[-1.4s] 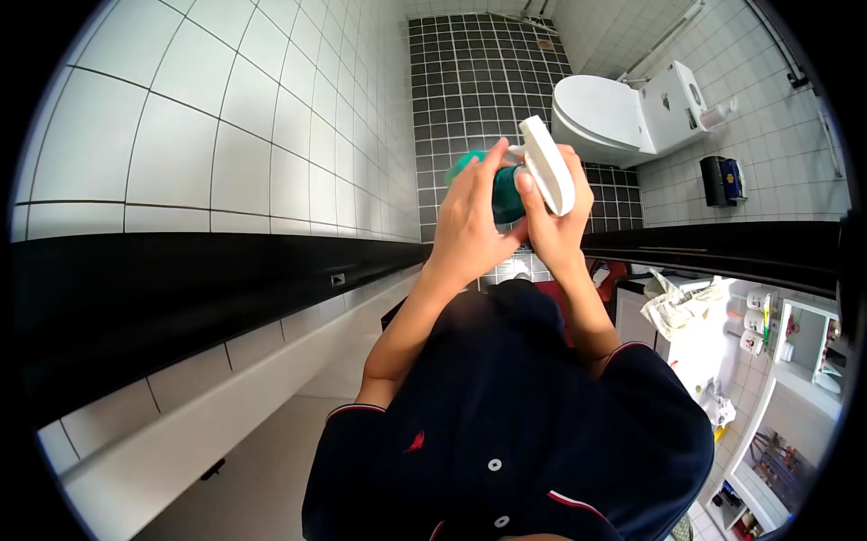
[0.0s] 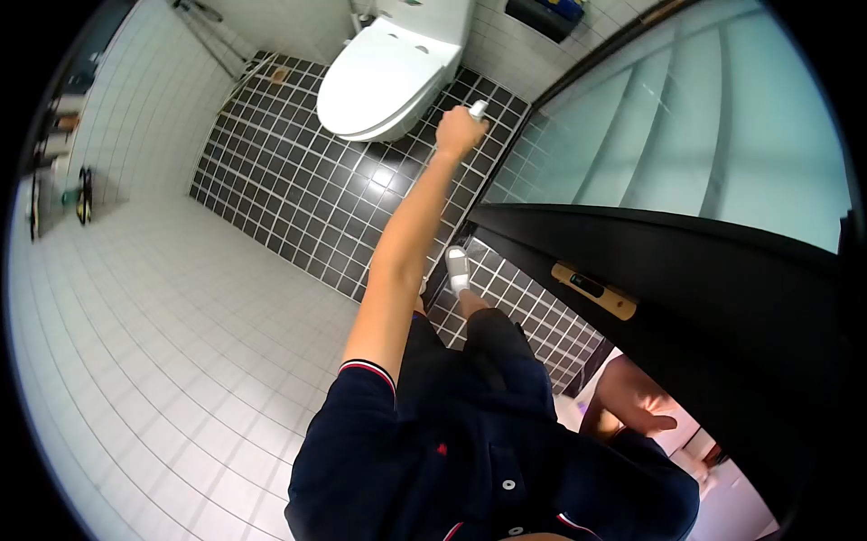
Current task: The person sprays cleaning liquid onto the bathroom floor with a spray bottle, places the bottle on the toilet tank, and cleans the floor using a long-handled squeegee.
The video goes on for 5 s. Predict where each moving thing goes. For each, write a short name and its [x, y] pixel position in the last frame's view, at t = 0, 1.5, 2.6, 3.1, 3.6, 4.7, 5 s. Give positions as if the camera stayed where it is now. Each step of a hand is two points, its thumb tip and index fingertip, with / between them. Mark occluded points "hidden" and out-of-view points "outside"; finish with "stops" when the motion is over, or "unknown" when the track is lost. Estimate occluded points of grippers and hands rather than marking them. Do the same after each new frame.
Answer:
teal spray bottle with white trigger: [469, 124] [379, 212] [321, 310] [375, 333] [388, 354] [435, 324] [363, 343]
left hand: [485, 124]/[469, 122] [414, 199]/[409, 196] [317, 273]/[312, 281] [378, 302]/[375, 307] [373, 320]/[373, 327] [423, 297]/[418, 300] [342, 308]/[342, 312]
right hand: [670, 420]/[687, 362] [638, 327]/[677, 357] [648, 320]/[670, 321] [671, 323]/[686, 343] [663, 313]/[695, 328] [662, 317]/[688, 328] [654, 326]/[673, 336]

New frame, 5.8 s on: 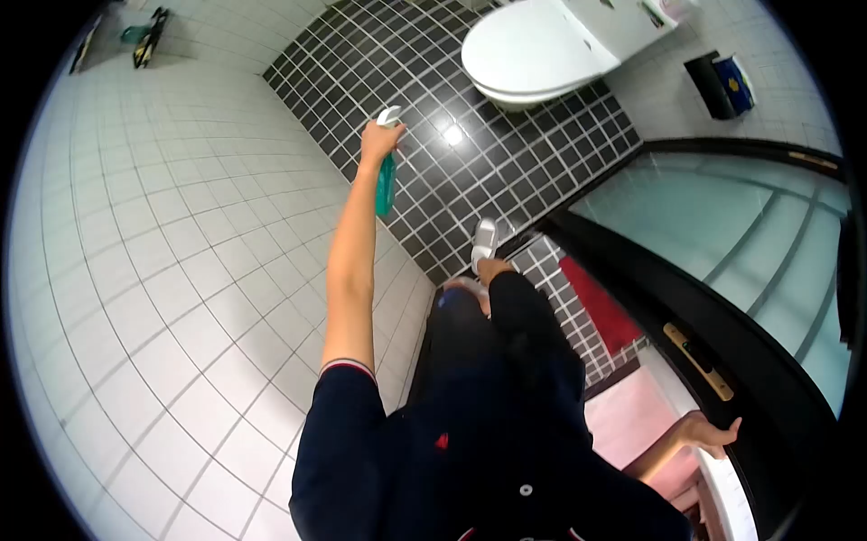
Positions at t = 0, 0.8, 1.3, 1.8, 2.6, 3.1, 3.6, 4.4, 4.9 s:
teal spray bottle with white trigger: [386, 173] [360, 83] [337, 47] [369, 43] [317, 53] [269, 92] [276, 83] [267, 70] [353, 24]
left hand: [403, 125]/[397, 129] [372, 77]/[369, 78] [360, 19]/[359, 21] [398, 12]/[393, 16] [318, 17]/[314, 26] [256, 65]/[256, 68] [274, 48]/[274, 55] [257, 38]/[260, 44] [281, 97]/[287, 108]
right hand: [735, 421]/[737, 416] [755, 431]/[736, 442] [767, 410]/[735, 423] [746, 432]/[713, 442] [756, 421]/[718, 431] [747, 420]/[708, 442] [673, 342]/[676, 357] [249, 64]/[253, 45] [326, 10]/[337, 7]

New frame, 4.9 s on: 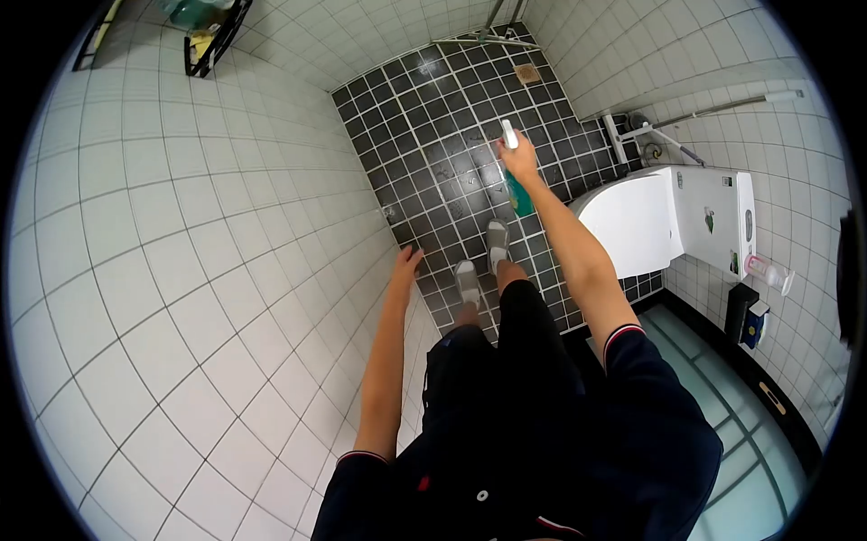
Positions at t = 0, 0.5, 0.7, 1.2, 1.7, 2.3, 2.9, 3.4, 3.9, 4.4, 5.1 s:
teal spray bottle with white trigger: [518, 185] [435, 194] [429, 188] [438, 219] [480, 239] [508, 191] [559, 234] [572, 240] [503, 220] [604, 293] [769, 209]
left hand: [420, 251]/[410, 246] [387, 167]/[396, 168] [360, 190]/[373, 188] [355, 267]/[360, 263] [396, 297]/[396, 295] [409, 321]/[409, 320] [404, 306]/[401, 306] [411, 296]/[410, 294] [402, 303]/[400, 302] [423, 296]/[421, 298] [434, 278]/[428, 278]
right hand: [494, 143]/[503, 137] [388, 152]/[401, 149] [382, 148]/[397, 144] [395, 194]/[404, 184] [425, 244]/[428, 235] [472, 155]/[486, 151] [567, 184]/[574, 189] [572, 221]/[578, 224] [489, 214]/[495, 208] [612, 250]/[613, 254] [788, 205]/[784, 208]

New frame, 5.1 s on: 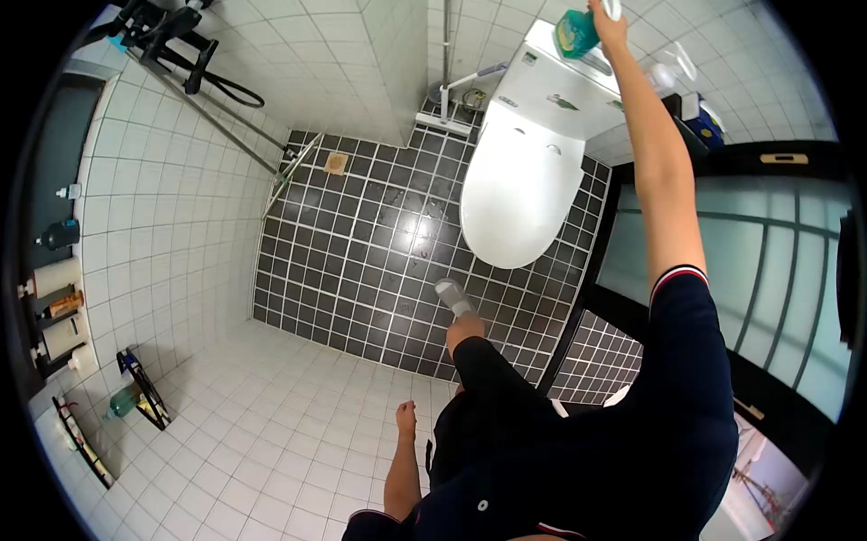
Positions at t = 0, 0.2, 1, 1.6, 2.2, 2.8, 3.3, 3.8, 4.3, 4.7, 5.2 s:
white long-handled squeegee: [446, 47] [446, 47] [446, 47] [455, 31] [518, 120] [444, 357] [418, 336] [404, 334] [410, 308] [425, 302] [441, 228]
left hand: [412, 402]/[413, 401] [405, 391]/[406, 390] [419, 414]/[421, 413] [426, 399]/[430, 400] [432, 374]/[439, 374] [465, 422]/[468, 420] [419, 438]/[407, 446] [408, 445]/[404, 448] [410, 421]/[405, 423] [405, 418]/[400, 417] [435, 323]/[432, 329]
right hand: outside/[592, 4] outside/[587, 6] [511, 70]/[514, 65] outside [519, 83]/[518, 107] [443, 380]/[444, 359] [400, 362]/[408, 371] [398, 351]/[409, 352] [398, 322]/[406, 331] [409, 316]/[414, 329] [436, 287]/[433, 289]

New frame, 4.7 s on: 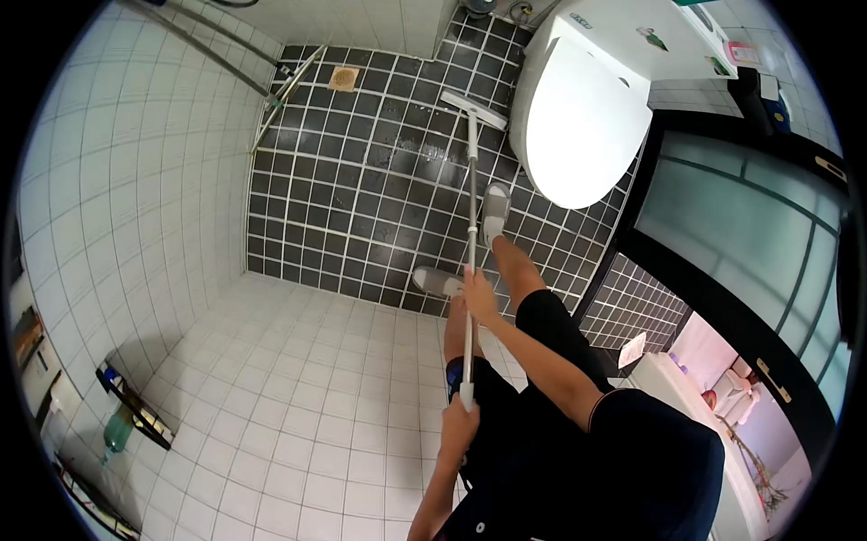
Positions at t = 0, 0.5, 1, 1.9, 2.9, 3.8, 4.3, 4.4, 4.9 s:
white long-handled squeegee: [471, 243] [496, 151] [504, 155] [502, 188] [471, 174] [482, 176] [401, 140] [404, 143] [421, 147]
left hand: [475, 400]/[465, 397] [512, 281]/[508, 288] [521, 299]/[525, 304] [536, 333]/[529, 343] [525, 310]/[524, 322] [534, 324]/[529, 335] [458, 249]/[457, 258] [460, 263]/[461, 270] [483, 266]/[484, 278]
right hand: [468, 267]/[471, 282] [500, 230]/[493, 231] [512, 267]/[488, 284] [520, 372]/[516, 394] [517, 348]/[525, 356] [521, 368]/[532, 380] [449, 273]/[454, 284] [449, 296]/[456, 303] [471, 301]/[481, 310]

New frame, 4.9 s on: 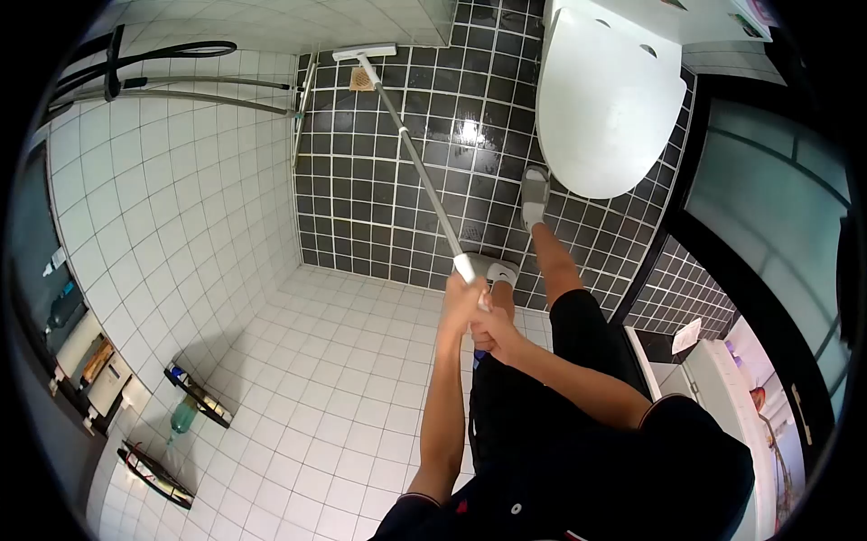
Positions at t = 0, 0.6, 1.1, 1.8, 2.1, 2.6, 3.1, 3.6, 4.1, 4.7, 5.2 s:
white long-handled squeegee: [417, 162] [420, 157] [470, 170] [476, 176] [423, 166] [481, 171] [386, 136] [371, 165] [386, 141] [386, 146] [375, 156]
bunch of metal-poled floor wipers with blue grips: [163, 89] [163, 89] [163, 89] [163, 89] [163, 89] [163, 89] [163, 89] [163, 89] [133, 86] [128, 287] [171, 342]
left hand: [483, 279]/[483, 291] [495, 257]/[498, 270] [543, 314]/[542, 318] [560, 317]/[558, 319] [514, 258]/[515, 267] [563, 321]/[564, 327] [487, 237]/[490, 249] [297, 191]/[303, 196] [157, 74]/[157, 76] [169, 246]/[174, 248] [206, 316]/[209, 316]
right hand: [471, 313]/[481, 320] [487, 291]/[495, 294] [527, 345]/[538, 355] [544, 345]/[553, 358] [511, 284]/[520, 292] [552, 351]/[563, 367] [476, 273]/[491, 283] [386, 366]/[398, 377] [423, 335]/[436, 348] [472, 314]/[490, 323] [469, 314]/[484, 324]

